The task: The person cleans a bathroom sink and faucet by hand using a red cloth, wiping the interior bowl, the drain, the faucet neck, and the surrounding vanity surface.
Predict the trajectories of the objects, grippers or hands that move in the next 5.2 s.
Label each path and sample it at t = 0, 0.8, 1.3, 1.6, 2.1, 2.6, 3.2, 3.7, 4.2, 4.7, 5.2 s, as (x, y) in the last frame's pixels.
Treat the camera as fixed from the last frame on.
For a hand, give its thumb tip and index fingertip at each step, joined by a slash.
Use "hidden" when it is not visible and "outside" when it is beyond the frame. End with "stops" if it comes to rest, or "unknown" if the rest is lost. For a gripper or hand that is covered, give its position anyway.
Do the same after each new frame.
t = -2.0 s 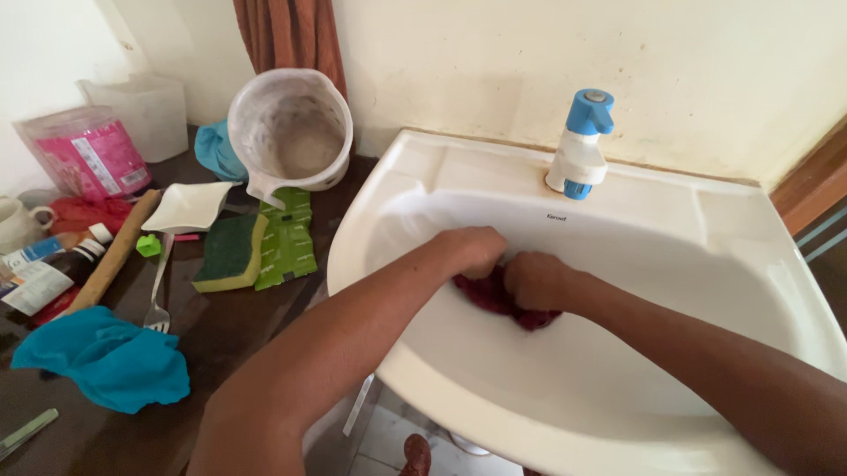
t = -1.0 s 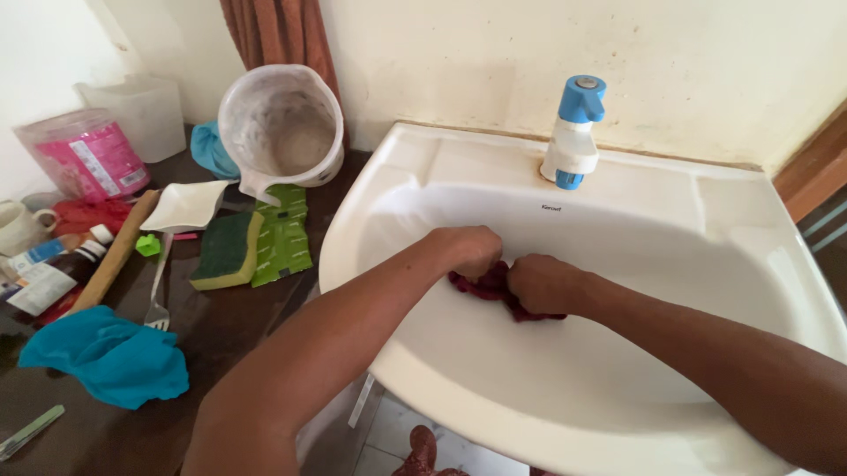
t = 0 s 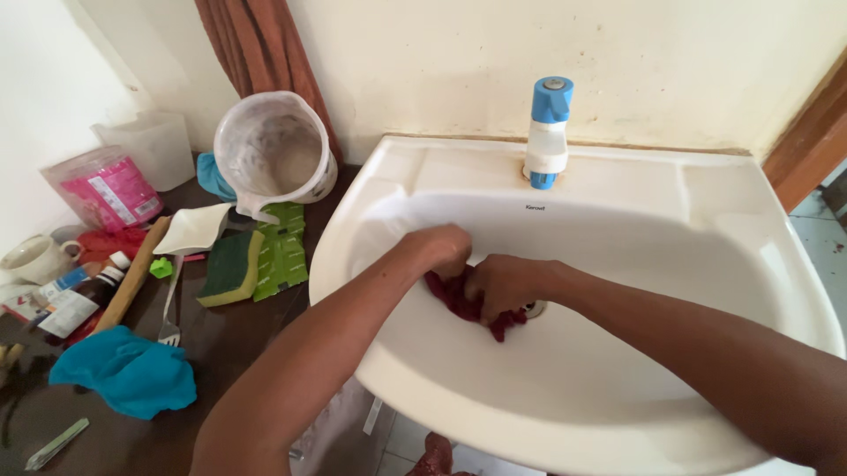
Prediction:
dark red cloth: (466, 299) (702, 395) (714, 217) (655, 196) (619, 188) (605, 172) (618, 184) (630, 213) (672, 203) (638, 185) (623, 194)
left hand: (446, 271)/(448, 270) (675, 412)/(681, 386) (658, 251)/(675, 245) (614, 205)/(632, 193) (599, 207)/(592, 198) (591, 188)/(590, 170) (572, 203)/(578, 189) (592, 209)/(592, 207) (611, 215)/(616, 203) (592, 199)/(602, 198) (588, 210)/(595, 209)
right hand: (484, 320)/(472, 303) (745, 384)/(743, 390) (743, 207)/(732, 195) (688, 175)/(673, 166) (643, 183)/(643, 191) (601, 160)/(594, 147) (602, 169)/(592, 166) (621, 201)/(619, 199) (674, 175)/(661, 183) (623, 157)/(608, 159) (609, 173)/(593, 164)

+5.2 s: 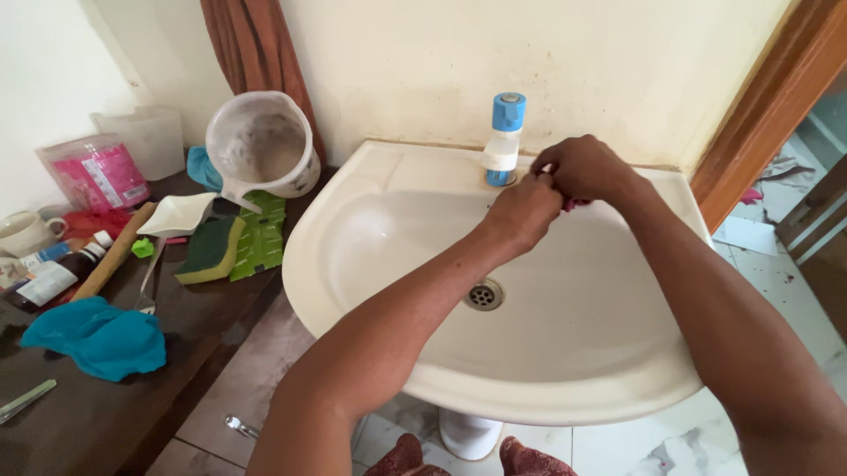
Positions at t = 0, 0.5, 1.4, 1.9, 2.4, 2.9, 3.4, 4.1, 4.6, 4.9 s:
dark red cloth: (572, 202) (520, 218) (457, 198) (443, 187) (415, 159) (387, 156) (375, 162) (363, 198) (306, 223) (337, 298)
left hand: (542, 215)/(548, 215) (506, 219)/(526, 226) (436, 173)/(439, 169) (420, 186)/(427, 187) (403, 162)/(402, 167) (369, 154)/(372, 152) (367, 167)/(373, 163) (343, 192)/(353, 186) (294, 230)/(303, 216) (276, 284)/(292, 263)
right hand: (560, 183)/(547, 176) (523, 192)/(515, 192) (469, 211)/(460, 175) (465, 208)/(449, 170) (418, 162)/(425, 158) (366, 180)/(366, 160) (373, 179)/(374, 157) (374, 213)/(349, 183) (320, 233)/(315, 218) (315, 274)/(322, 273)

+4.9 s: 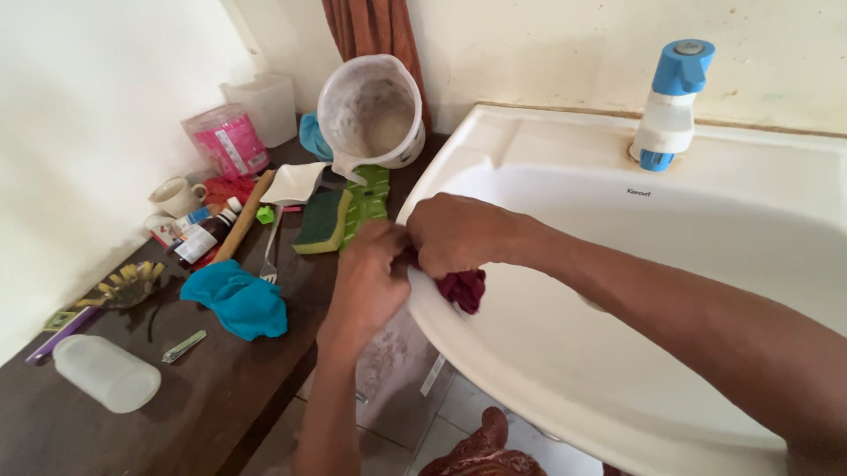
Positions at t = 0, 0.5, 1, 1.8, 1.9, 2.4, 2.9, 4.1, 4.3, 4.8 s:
dark red cloth: (458, 284) (462, 310) (455, 215) (516, 245) (520, 240) (514, 174) (525, 148) (509, 135) (517, 129) (524, 110)
left hand: (395, 263)/(412, 241) (390, 271)/(413, 257) (436, 178)/(452, 176) (495, 225)/(499, 211) (500, 210)/(500, 200) (484, 94)/(483, 86) (492, 103)/(485, 88) (471, 97)/(505, 118) (474, 97)/(518, 126) (509, 150)/(517, 144)
right hand: (436, 257)/(442, 255) (451, 324)/(438, 302) (466, 242)/(468, 233) (535, 260)/(522, 236) (538, 253)/(529, 230) (495, 152)/(495, 146) (529, 115)/(519, 99) (534, 86)/(499, 70) (541, 65)/(507, 46) (548, 46)/(561, 23)

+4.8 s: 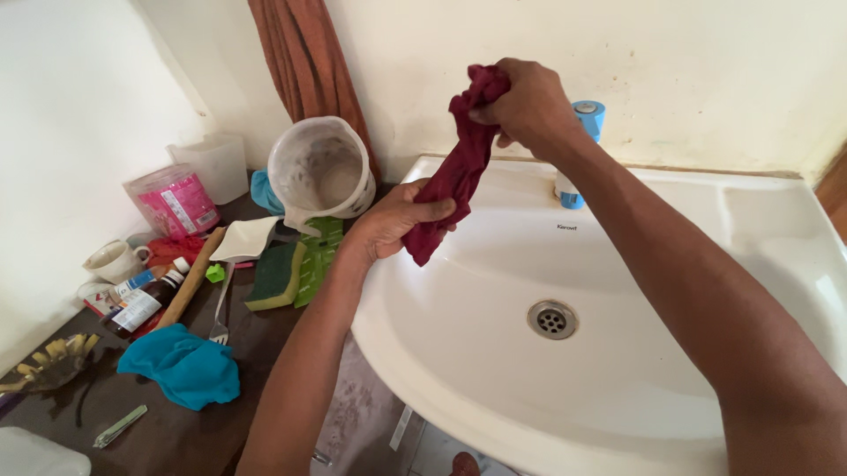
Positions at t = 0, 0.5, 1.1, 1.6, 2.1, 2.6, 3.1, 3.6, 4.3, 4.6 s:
dark red cloth: (461, 167) (439, 226) (506, 275) (461, 240) (500, 268) (508, 243) (455, 274) (501, 265) (511, 282) (512, 289)
left hand: (449, 202)/(460, 195) (456, 208)/(465, 187) (494, 306)/(503, 251) (471, 274)/(469, 272) (489, 288)/(486, 285) (485, 255)/(494, 230) (477, 275)/(461, 279) (508, 280)/(496, 280) stops
right hand: (473, 113)/(483, 94) (439, 213)/(419, 165) (535, 280)/(525, 268) (513, 274)/(474, 231) (510, 271)/(515, 265) (506, 297)/(511, 249) (506, 266)/(453, 245) (518, 265)/(516, 254) (521, 320)/(533, 303) (519, 326)/(524, 307)

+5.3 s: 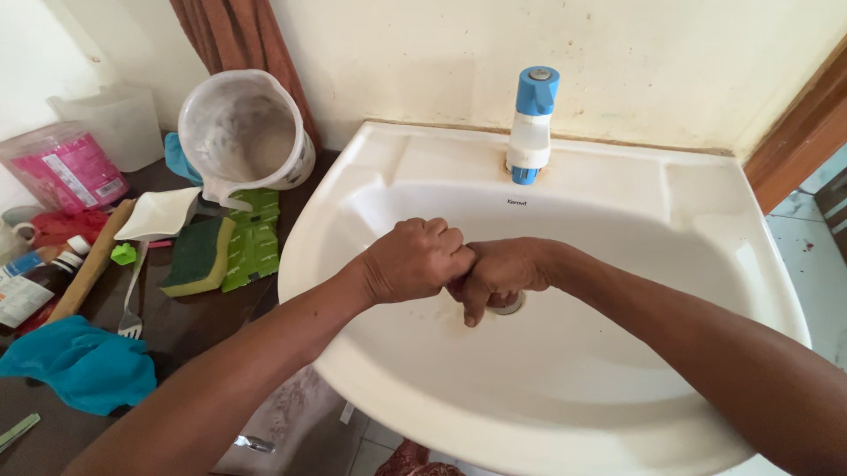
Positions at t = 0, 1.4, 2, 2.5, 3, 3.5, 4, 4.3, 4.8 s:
dark red cloth: (461, 279) (395, 215) (417, 201) (446, 168) (388, 158) (409, 181) (410, 200) (387, 187) (432, 294)
left hand: (451, 267)/(448, 263) (349, 141)/(342, 130) (380, 156)/(374, 133) (397, 188)/(408, 164) (338, 135)/(337, 125) (408, 188)/(411, 164) (357, 164)/(365, 149) (371, 194)/(385, 156) (408, 303)/(413, 290)
right hand: (471, 322)/(482, 290) (442, 237)/(450, 234) (455, 196)/(451, 179) (450, 197)/(453, 193) (386, 197)/(377, 194) (420, 178)/(432, 179) (409, 172)/(415, 163) (384, 205)/(392, 176) (450, 285)/(445, 291)

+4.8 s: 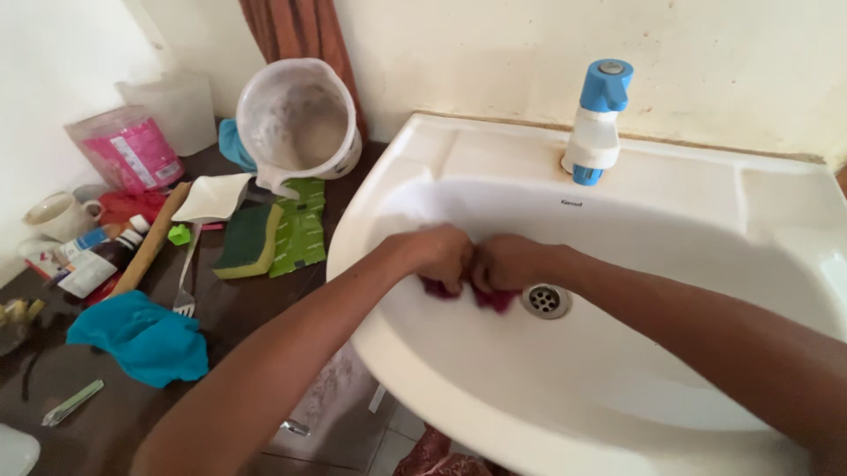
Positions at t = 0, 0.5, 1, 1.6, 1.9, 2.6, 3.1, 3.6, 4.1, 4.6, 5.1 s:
dark red cloth: (472, 287) (518, 260) (527, 283) (569, 288) (574, 314) (495, 247) (489, 261) (503, 301) (500, 294) (609, 397) (667, 392)
left hand: (449, 295)/(452, 281) (485, 249)/(500, 250) (485, 280)/(495, 274) (510, 265)/(519, 264) (513, 303)/(528, 301) (477, 227)/(487, 221) (475, 268)/(466, 263) (477, 304)/(474, 302) (467, 305)/(466, 299) (576, 412)/(587, 396) (606, 395)/(629, 387)
right hand: (492, 278)/(485, 284) (520, 260)/(516, 260) (529, 277)/(509, 269) (567, 263)/(557, 274) (590, 295)/(578, 304) (534, 255)/(518, 248) (508, 278)/(492, 250) (524, 308)/(513, 301) (528, 307)/(508, 298) (636, 407)/(599, 392) (693, 389)/(674, 382)

